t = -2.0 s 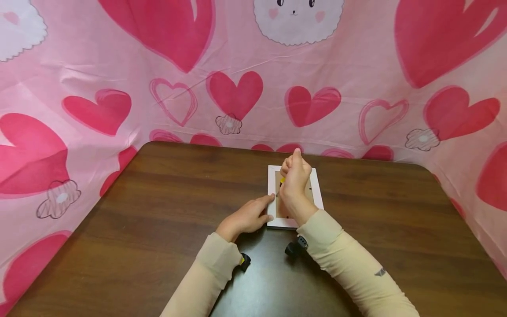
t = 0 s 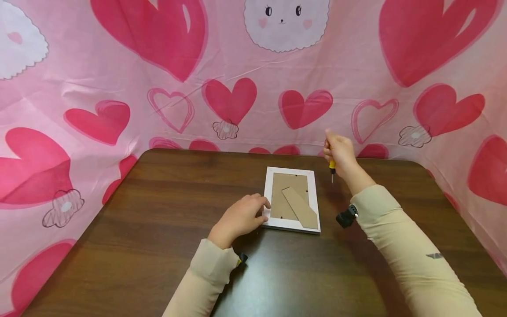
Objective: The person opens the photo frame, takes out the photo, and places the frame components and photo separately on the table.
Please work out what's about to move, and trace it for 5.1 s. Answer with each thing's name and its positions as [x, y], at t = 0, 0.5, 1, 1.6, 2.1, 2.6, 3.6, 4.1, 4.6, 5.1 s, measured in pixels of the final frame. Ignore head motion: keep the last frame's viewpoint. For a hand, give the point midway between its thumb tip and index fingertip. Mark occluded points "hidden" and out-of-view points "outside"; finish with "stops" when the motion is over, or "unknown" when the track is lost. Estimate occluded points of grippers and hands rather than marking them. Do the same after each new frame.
yellow and black screwdriver: [332, 165] [315, 160] [315, 165] [319, 168] [326, 172] [331, 176] [316, 164] [315, 167] [339, 182] [351, 192]
left hand: [268, 215] [279, 224] [277, 225] [266, 219] [265, 215] [265, 209] [256, 215] [256, 211] [257, 205] [259, 199]
right hand: [326, 138] [307, 165] [307, 172] [312, 174] [318, 178] [325, 184] [312, 172] [310, 177] [319, 183] [328, 195]

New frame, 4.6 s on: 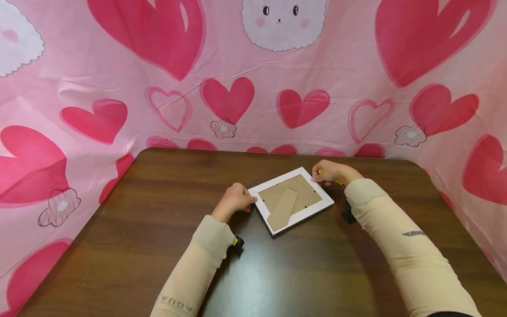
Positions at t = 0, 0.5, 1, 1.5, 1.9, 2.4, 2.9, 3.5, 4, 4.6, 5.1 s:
yellow and black screwdriver: [336, 181] [347, 191] [354, 199] [357, 204] [357, 192] [332, 169] [303, 173] [291, 183] [292, 185] [291, 186] [289, 183]
left hand: [254, 204] [256, 198] [259, 195] [260, 196] [258, 202] [261, 205] [261, 205] [261, 205] [263, 206] stops
right hand: [316, 182] [325, 194] [330, 200] [333, 203] [332, 187] [333, 148] [317, 156] [309, 169] [311, 172] [310, 177] [307, 173]

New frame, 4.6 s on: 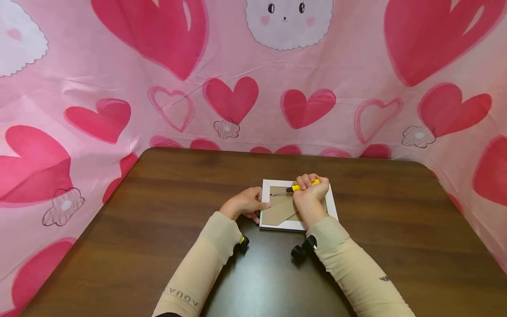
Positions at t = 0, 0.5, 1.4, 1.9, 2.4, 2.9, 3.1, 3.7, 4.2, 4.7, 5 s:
yellow and black screwdriver: [295, 188] [293, 184] [281, 182] [288, 186] [291, 186] [287, 181] [285, 180] [276, 178] [273, 180] [279, 179] [280, 178]
right hand: [315, 178] [312, 174] [295, 168] [303, 171] [305, 165] [304, 161] [300, 160] [287, 157] [283, 158] [290, 157] [290, 156]

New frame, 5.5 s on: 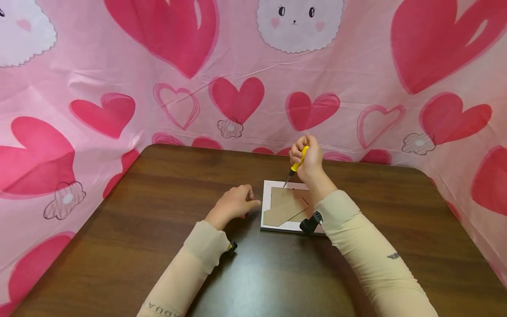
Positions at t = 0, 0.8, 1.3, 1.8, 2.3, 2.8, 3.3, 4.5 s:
left hand: [256, 205] [286, 226] [294, 230] [293, 229] [291, 225] [288, 221] [284, 216] [276, 203]
right hand: [305, 141] [309, 157] [311, 182] [312, 186] [315, 186] [320, 187] [325, 191] [333, 209]

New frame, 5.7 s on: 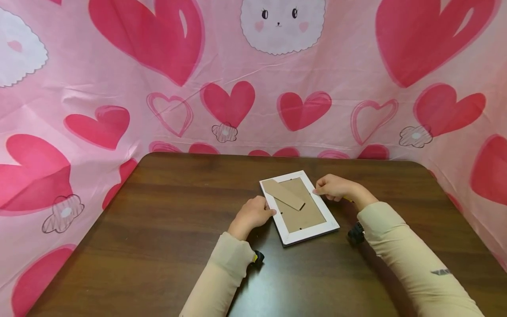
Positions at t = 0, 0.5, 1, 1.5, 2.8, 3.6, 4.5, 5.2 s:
yellow and black screwdriver: hidden hidden [352, 213] [354, 214] [319, 182] [303, 194] [300, 195] [298, 194]
left hand: [272, 216] [269, 211] [269, 206] [269, 207] [271, 211] stops
right hand: [320, 195] [321, 198] [324, 200] [325, 204] [344, 165] [324, 177] [321, 180] [318, 180]

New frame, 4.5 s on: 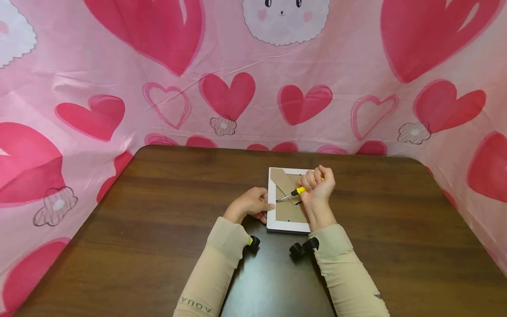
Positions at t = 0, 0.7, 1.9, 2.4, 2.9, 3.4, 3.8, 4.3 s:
yellow and black screwdriver: [300, 190] [298, 190] [285, 183] [280, 182] [276, 182] [288, 182] [289, 179] [286, 178]
right hand: [321, 175] [319, 175] [297, 163] [288, 161] [285, 161] [302, 160] [297, 155] [298, 152]

